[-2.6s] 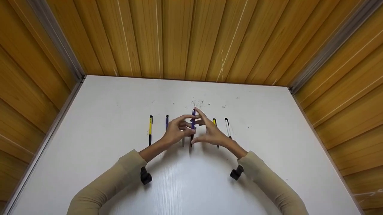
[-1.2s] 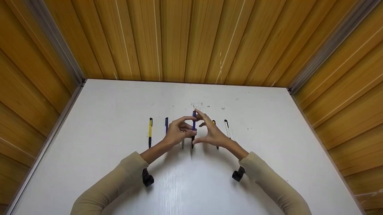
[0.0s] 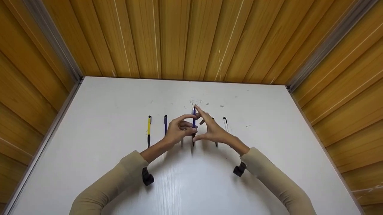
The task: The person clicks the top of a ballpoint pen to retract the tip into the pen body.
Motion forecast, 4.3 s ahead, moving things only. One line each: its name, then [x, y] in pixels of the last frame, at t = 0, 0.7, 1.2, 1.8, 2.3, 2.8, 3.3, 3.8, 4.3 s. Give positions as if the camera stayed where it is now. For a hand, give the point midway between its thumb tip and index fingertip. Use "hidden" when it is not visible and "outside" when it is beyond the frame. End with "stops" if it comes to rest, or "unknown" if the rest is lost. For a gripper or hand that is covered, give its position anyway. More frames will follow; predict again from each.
blue pen with black grip: [194, 125] [194, 126] [194, 127] [195, 127] [196, 127] [199, 129] stops
left hand: [199, 126] [200, 125] [200, 126] [202, 126] [202, 126] [204, 129] [205, 132] stops
right hand: [197, 125] [197, 124] [198, 125] [199, 125] [206, 125] [215, 127] [218, 129] [219, 130] [224, 128]

